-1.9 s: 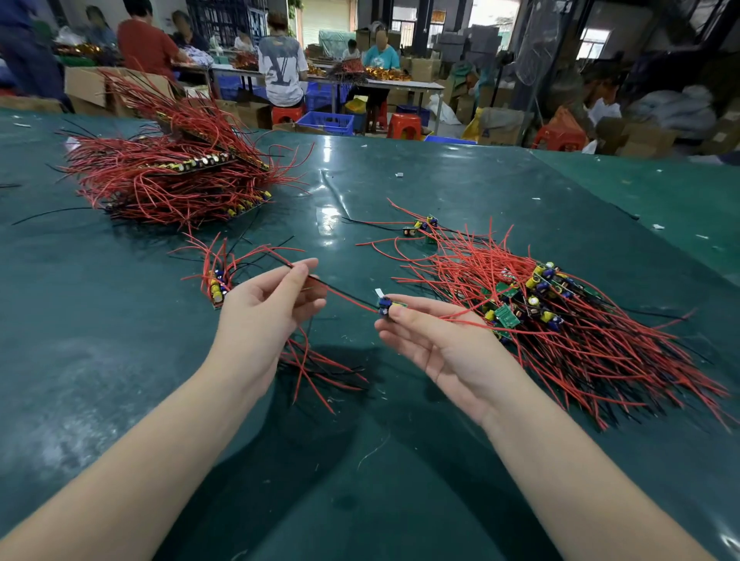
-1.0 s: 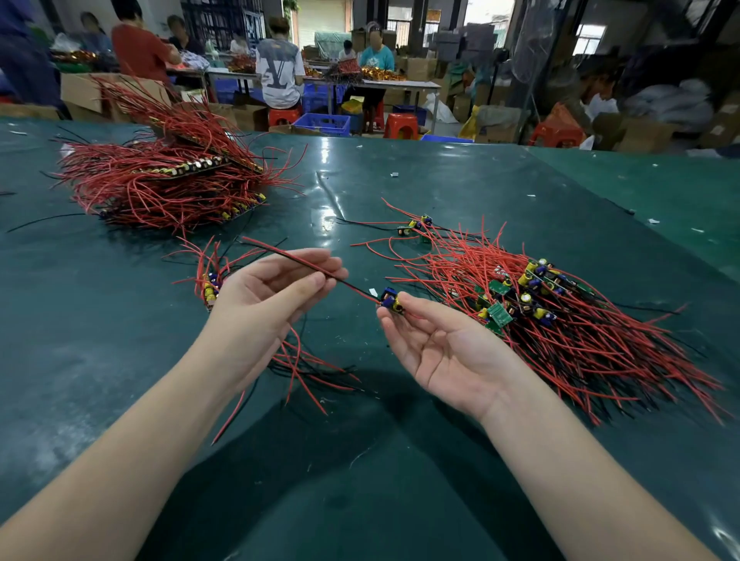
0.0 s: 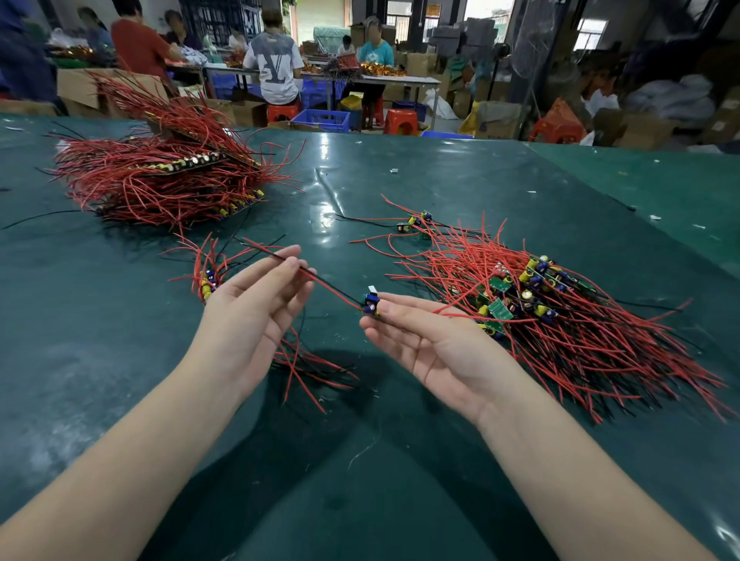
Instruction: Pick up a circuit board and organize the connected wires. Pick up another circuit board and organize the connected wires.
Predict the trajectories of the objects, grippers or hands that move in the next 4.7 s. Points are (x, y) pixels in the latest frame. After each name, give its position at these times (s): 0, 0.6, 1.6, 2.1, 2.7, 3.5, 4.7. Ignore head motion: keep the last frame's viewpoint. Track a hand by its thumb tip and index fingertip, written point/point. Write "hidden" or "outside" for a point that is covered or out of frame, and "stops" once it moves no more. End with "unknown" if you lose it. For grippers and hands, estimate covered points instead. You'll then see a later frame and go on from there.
small circuit board with red and black wires: (371, 303) (374, 303) (383, 295) (404, 275) (418, 274) (521, 238) hidden
strip of joined circuit boards with wires: (283, 350) (283, 350) (283, 350) (283, 350) (283, 350) (283, 350) (278, 333)
left hand: (292, 261)/(303, 253) (266, 238)/(271, 233) (270, 258)/(275, 271) (275, 256)/(290, 265) (266, 252)/(289, 261) (275, 262)/(303, 270) (301, 314)/(300, 320)
right hand: (381, 310)/(368, 303) (381, 308)/(368, 309) (392, 301)/(382, 290) (412, 285)/(404, 272) (405, 287)/(405, 274) (504, 243)/(510, 236) (416, 315)/(405, 302)

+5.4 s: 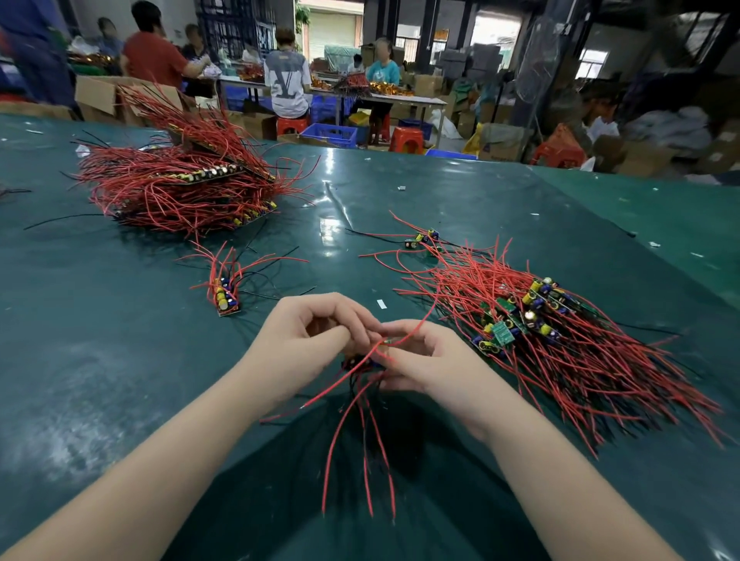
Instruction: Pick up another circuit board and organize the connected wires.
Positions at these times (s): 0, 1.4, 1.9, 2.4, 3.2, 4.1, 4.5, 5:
small circuit board with yellow transformer and wires: (375, 363) (390, 333) (392, 324) (377, 346) (364, 348) (379, 343) (387, 327) (387, 321)
strip of joined circuit boards with wires: (353, 362) (363, 336) (284, 323) (320, 376) stops
left hand: (337, 339)/(362, 349) (376, 340)/(387, 321) (297, 309)/(303, 291) (376, 329)/(386, 323) (376, 317)/(363, 329) (382, 324)/(371, 321) (356, 314)/(362, 298) (325, 286)/(340, 296)
right hand: (369, 355)/(363, 339) (392, 332)/(369, 327) (399, 323)/(390, 321) (373, 354)/(366, 336) (364, 363)/(363, 346) (375, 352)/(373, 341) (382, 337)/(381, 324) (383, 334)/(383, 318)

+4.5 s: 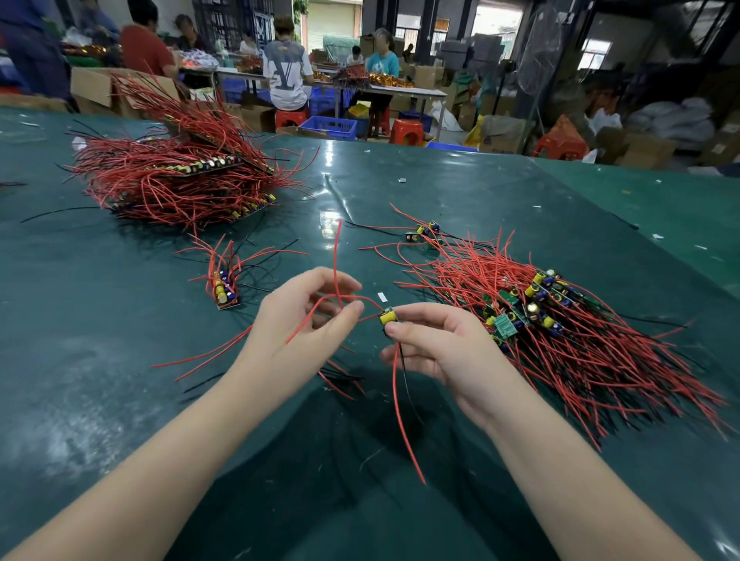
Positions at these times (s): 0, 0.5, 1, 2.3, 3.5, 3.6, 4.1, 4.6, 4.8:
small circuit board with yellow transformer and wires: (388, 319) (388, 314) (390, 315) (379, 345) (373, 344) (370, 344) (365, 356) (370, 349) (389, 327)
left hand: (357, 307)/(363, 291) (325, 279)/(341, 288) (324, 276)/(340, 279) (296, 250)/(332, 261) (311, 256)/(338, 265) (311, 261)/(335, 266) (322, 267)/(343, 280) (345, 295)/(356, 301) (314, 267)/(335, 277)
right hand: (383, 330)/(382, 317) (385, 327)/(384, 310) (384, 331)/(385, 313) (372, 354)/(371, 350) (374, 361)/(366, 349) (379, 365)/(365, 348) (375, 379)/(356, 353) (373, 370)/(354, 339) (395, 349)/(378, 318)

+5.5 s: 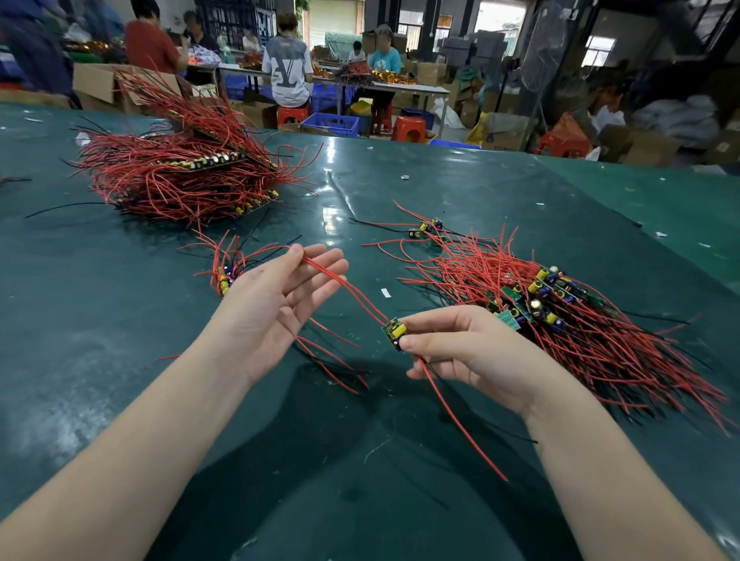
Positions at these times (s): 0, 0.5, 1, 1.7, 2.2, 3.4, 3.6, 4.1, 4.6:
small circuit board with yellow transformer and wires: (395, 333) (370, 353) (382, 331) (377, 322) (368, 313) (374, 318) (368, 309) (360, 303) (353, 293)
left hand: (300, 247)/(324, 252) (295, 251)/(319, 256) (382, 330)/(383, 324) (377, 316)/(378, 314) (365, 307)/(371, 308) (371, 312)/(383, 309) (364, 303)/(376, 300) (356, 293)/(368, 294) (348, 285)/(361, 286)
right hand: (399, 352)/(387, 339) (373, 379)/(363, 356) (383, 347)/(381, 311) (386, 345)/(382, 344) (388, 338)/(379, 346) (397, 325)/(398, 336) (405, 327)/(399, 333) (407, 326)/(406, 339) (420, 320)/(421, 336)

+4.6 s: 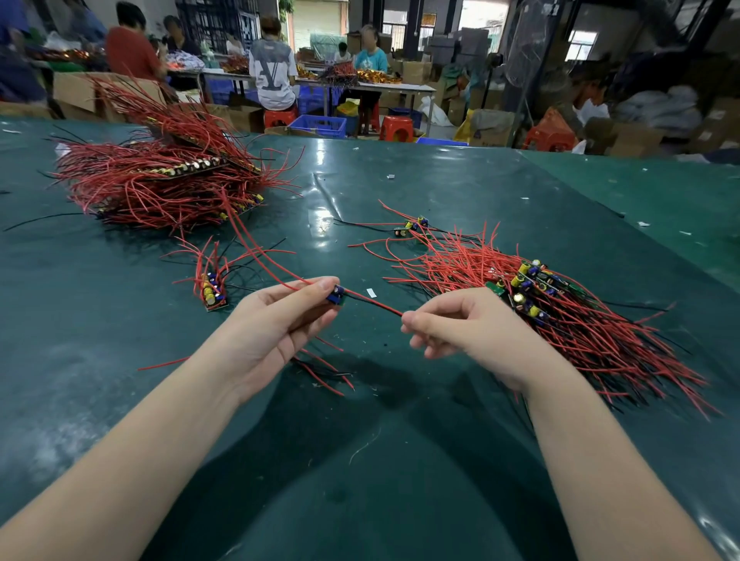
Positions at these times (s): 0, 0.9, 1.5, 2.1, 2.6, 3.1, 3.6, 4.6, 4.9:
small circuit board with yellow transformer and wires: (333, 294) (313, 281) (303, 279) (324, 288) (348, 290) (373, 296) (375, 297) (381, 295) (382, 297)
left hand: (327, 286)/(341, 286) (306, 271)/(313, 274) (296, 268)/(301, 273) (319, 276)/(323, 283) (335, 280)/(351, 283) (336, 289)/(344, 282) (326, 282)/(335, 279) (318, 272)/(328, 262) (303, 266)/(316, 264)
right hand: (402, 318)/(403, 334) (412, 309)/(408, 318) (416, 290)/(414, 312) (443, 262)/(435, 275) (373, 310)/(365, 288) (382, 302)/(377, 292) (379, 302)/(374, 293) (387, 301)/(380, 293) (388, 302)/(381, 295)

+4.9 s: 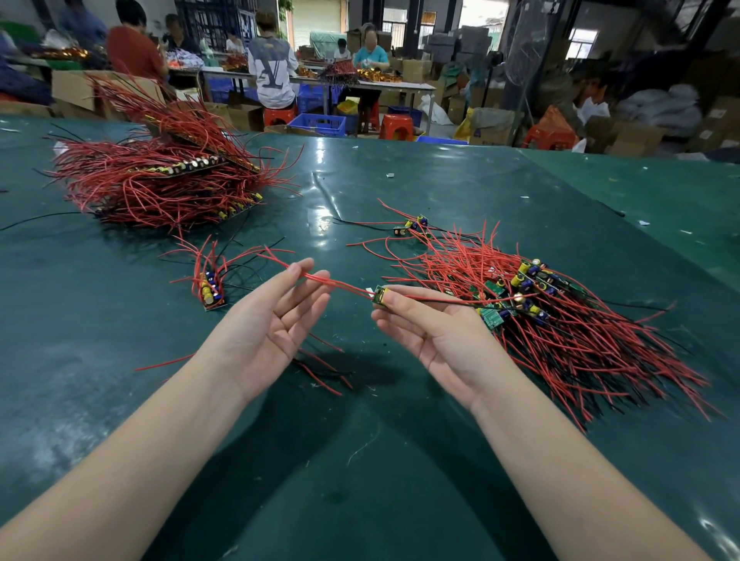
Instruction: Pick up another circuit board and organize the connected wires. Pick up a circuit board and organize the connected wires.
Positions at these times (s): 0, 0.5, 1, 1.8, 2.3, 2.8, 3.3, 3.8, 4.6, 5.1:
small circuit board with yellow transformer and wires: (382, 297) (386, 299) (391, 282) (412, 271) (503, 278) hidden hidden hidden hidden hidden
strip of joined circuit boards with wires: (302, 357) (302, 357) (302, 357) (302, 357) (302, 357) (302, 357) (270, 318) (281, 315) (302, 313) (359, 319)
left hand: (302, 265)/(315, 264) (287, 262)/(302, 263) (281, 264)/(292, 262) (283, 249)/(294, 245) (300, 268)/(328, 270) (272, 253)/(299, 272) (255, 301)/(277, 292) (293, 321)/(303, 304) (313, 321)/(322, 301) (353, 331)/(366, 303)
right hand: (388, 302)/(381, 295) (382, 304)/(383, 293) (400, 291)/(392, 278) (418, 277)/(409, 265) (495, 268)/(490, 273) (523, 276)/(506, 275) (528, 276)/(504, 267) (505, 275)/(504, 261) (505, 291)/(494, 275) (397, 319)/(388, 298)

